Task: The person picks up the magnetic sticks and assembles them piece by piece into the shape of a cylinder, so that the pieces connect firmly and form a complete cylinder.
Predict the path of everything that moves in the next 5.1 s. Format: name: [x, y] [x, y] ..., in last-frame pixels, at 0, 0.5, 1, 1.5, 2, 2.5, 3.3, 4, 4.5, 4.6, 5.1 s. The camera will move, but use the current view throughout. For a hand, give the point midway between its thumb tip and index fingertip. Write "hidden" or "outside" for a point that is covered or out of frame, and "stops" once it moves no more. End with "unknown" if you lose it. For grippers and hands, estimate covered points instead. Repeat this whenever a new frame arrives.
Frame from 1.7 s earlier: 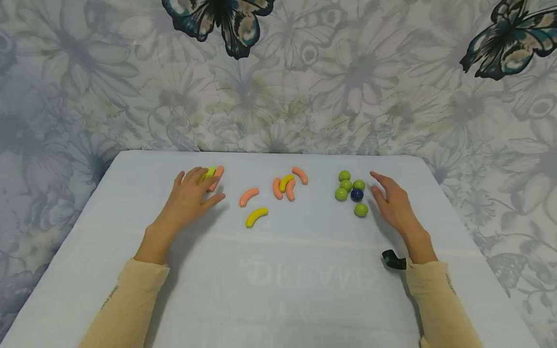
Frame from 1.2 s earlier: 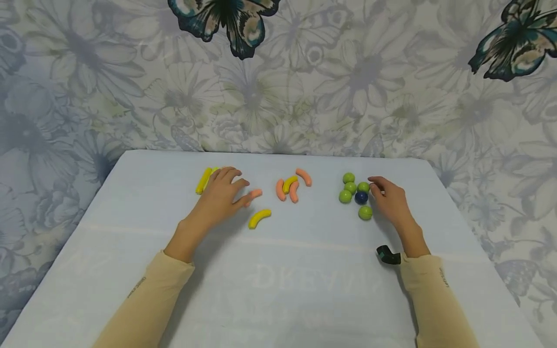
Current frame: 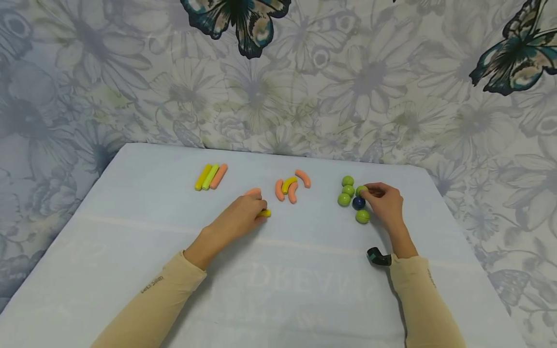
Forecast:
yellow curved magnetic stick: [262, 214] [267, 215] [286, 215] [292, 216] [293, 217] [294, 218] [302, 226] [313, 213] [315, 212] [316, 212] [315, 217]
green magnetic ball: [361, 190] [332, 198] [312, 214] [304, 216] [304, 217] [305, 218] [315, 237] [317, 233] [312, 232] [312, 231] [308, 236]
pink curved magnetic stick: [252, 192] [252, 192] [252, 192] [252, 192] [252, 192] [252, 192] [252, 192] [252, 192] [258, 192] [259, 194] [266, 209]
left hand: [258, 217] [260, 220] [278, 219] [284, 218] [285, 218] [285, 220] [293, 224] [252, 189] [253, 193] [253, 195] [260, 209]
right hand: [357, 187] [327, 196] [304, 213] [297, 215] [297, 216] [296, 219] [296, 224] [308, 216] [306, 213] [307, 211] [307, 216]

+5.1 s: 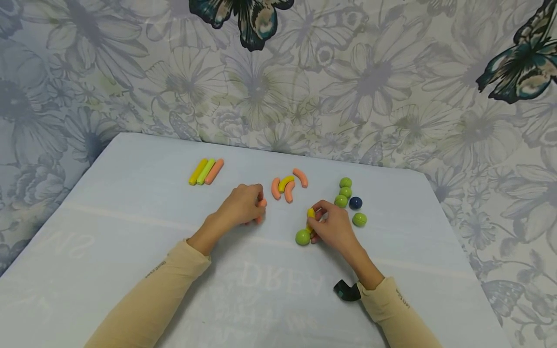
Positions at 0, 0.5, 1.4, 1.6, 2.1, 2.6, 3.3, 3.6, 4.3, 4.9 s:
yellow curved magnetic stick: [311, 218] [302, 231] [299, 237] [299, 237] [299, 237] [299, 237] [300, 244] stops
green magnetic ball: [303, 237] [286, 239] [279, 241] stops
pink curved magnetic stick: [261, 209] [272, 220] [277, 223] [276, 222] [276, 222] [278, 221] [282, 223] stops
dark blue magnetic ball: [355, 203] [355, 203] [355, 203] [355, 203] [355, 203] [357, 199] [316, 209] [304, 218] [301, 218] [297, 214]
left hand: [255, 207] [266, 216] [272, 218] [271, 219] [273, 220] [274, 220] stops
right hand: [303, 216] [296, 221] [304, 213] [324, 200] [350, 196] [348, 195] [307, 207] [295, 217] [293, 216] [326, 206]

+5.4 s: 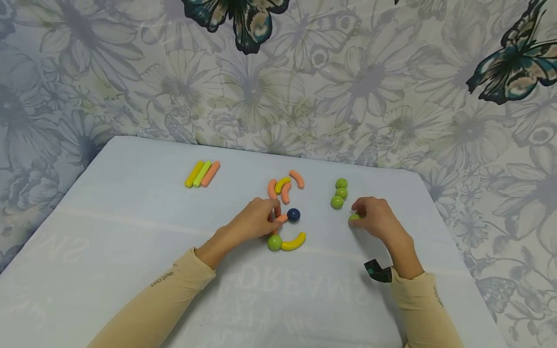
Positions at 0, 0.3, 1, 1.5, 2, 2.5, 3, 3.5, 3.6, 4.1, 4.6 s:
yellow curved magnetic stick: [296, 244] [296, 244] [296, 244] [296, 244] [302, 248] [313, 241] [316, 236] [314, 234] [313, 235] [310, 232] [309, 233]
green magnetic ball: [274, 243] [274, 243] [274, 243] [274, 243] [281, 248] [299, 251] [309, 250] [312, 252] stops
pink curved magnetic stick: [279, 221] [279, 221] [279, 221] [279, 221] [282, 225] [287, 237] [291, 241] [292, 246] [291, 248] [291, 252] [291, 255]
dark blue magnetic ball: [293, 215] [293, 215] [293, 215] [293, 215] [295, 217] [291, 217] [289, 220] [286, 226] [285, 227] [282, 233] [281, 236]
green magnetic ball: [354, 218] [346, 221] [311, 227] [308, 229] [310, 229] [310, 219] [307, 216] [300, 219] [299, 220] [295, 222] [293, 224]
pink curved magnetic stick: [272, 189] [272, 189] [272, 189] [272, 189] [272, 189] [272, 189] [272, 189] [272, 189] [272, 189] [267, 192] [267, 209]
left hand: [274, 224] [274, 223] [274, 223] [274, 223] [275, 226] [277, 235] [275, 238] [269, 205] [268, 206] [264, 206] [263, 210]
right hand: [344, 218] [335, 220] [301, 227] [297, 230] [299, 230] [303, 219] [301, 218] [295, 221] [294, 221] [290, 223] [288, 225]

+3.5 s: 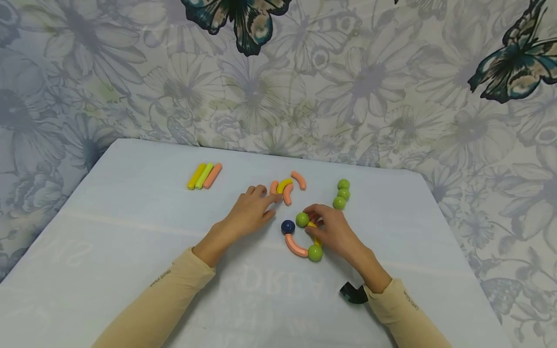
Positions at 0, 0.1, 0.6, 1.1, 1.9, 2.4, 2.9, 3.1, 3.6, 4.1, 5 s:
green magnetic ball: [315, 253] [316, 254] [316, 256] [317, 256] [317, 254] [316, 251] [317, 251] [317, 251] [316, 250] [307, 247] [293, 248]
pink curved magnetic stick: [294, 247] [294, 249] [294, 254] [293, 256] [296, 257] [297, 259] [296, 258] [296, 258] [295, 257] [285, 245] [274, 239]
dark blue magnetic ball: [288, 227] [287, 228] [284, 234] [283, 237] [281, 241] [280, 244] [279, 244] [279, 243] [278, 241] [277, 227] [273, 217]
pink curved magnetic stick: [273, 188] [273, 188] [269, 193] [269, 210] [284, 221] [285, 223] [286, 225] [287, 224] [287, 224] [291, 211] [289, 211]
left hand: [271, 206] [270, 207] [266, 207] [265, 211] [276, 229] [277, 231] [279, 232] [278, 228] [279, 225] [282, 219] [258, 197]

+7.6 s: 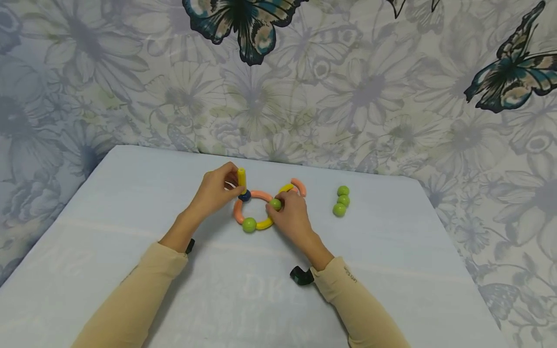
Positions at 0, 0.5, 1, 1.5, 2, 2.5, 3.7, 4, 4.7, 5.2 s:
yellow curved magnetic stick: [266, 223] [266, 223] [266, 223] [266, 223] [266, 223] [266, 223] [266, 223] [266, 223] [260, 226] [251, 233]
green magnetic ball: [249, 225] [249, 225] [249, 225] [249, 225] [249, 225] [249, 225] [249, 225] [249, 225] [240, 224] [233, 224]
green magnetic ball: [275, 205] [275, 204] [274, 205] [274, 204] [277, 202] [278, 202] [277, 201] [278, 202] [272, 213] [268, 222]
lime straight magnetic stick: [208, 183] [207, 181] [206, 180] [203, 181] [220, 166] [247, 190] [252, 207] [252, 207] [240, 209] [232, 210]
left hand: [235, 182] [225, 181] [206, 183] [193, 182] [214, 164] [241, 190] [229, 204] [212, 187] [203, 191] [203, 198]

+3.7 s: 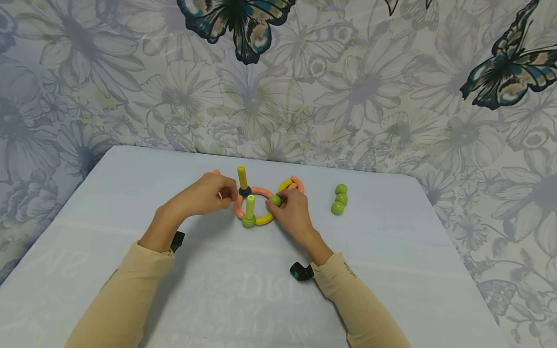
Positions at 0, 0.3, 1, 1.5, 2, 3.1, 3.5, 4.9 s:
yellow curved magnetic stick: [266, 218] [266, 218] [257, 225] [249, 232] [248, 232] [243, 220] stops
green magnetic ball: [249, 221] [249, 221] [238, 223] [230, 223] [231, 224] [237, 203] stops
pink curved magnetic stick: [238, 208] [238, 208] [232, 207] [237, 202] [237, 202] [251, 192] stops
dark blue magnetic ball: [245, 191] [245, 191] [245, 193] [248, 197] [249, 197] [268, 195] stops
green magnetic ball: [275, 200] [275, 201] [270, 212] [266, 221] stops
pink curved magnetic stick: [263, 191] [263, 191] [261, 197] [260, 202] [260, 203] [273, 206] stops
yellow straight magnetic stick: [243, 177] [243, 177] [242, 179] [246, 181] [247, 182] [269, 177] stops
lime straight magnetic stick: [250, 206] [250, 206] [238, 208] [229, 209] [230, 209] [237, 188] hidden [236, 188]
pink straight magnetic stick: [216, 172] [216, 172] [211, 185] [211, 189] [213, 190] [212, 154] [247, 173] [264, 209]
left hand: [227, 203] [209, 186] [201, 190] [201, 197] [202, 198] [206, 156] [242, 176] [227, 172]

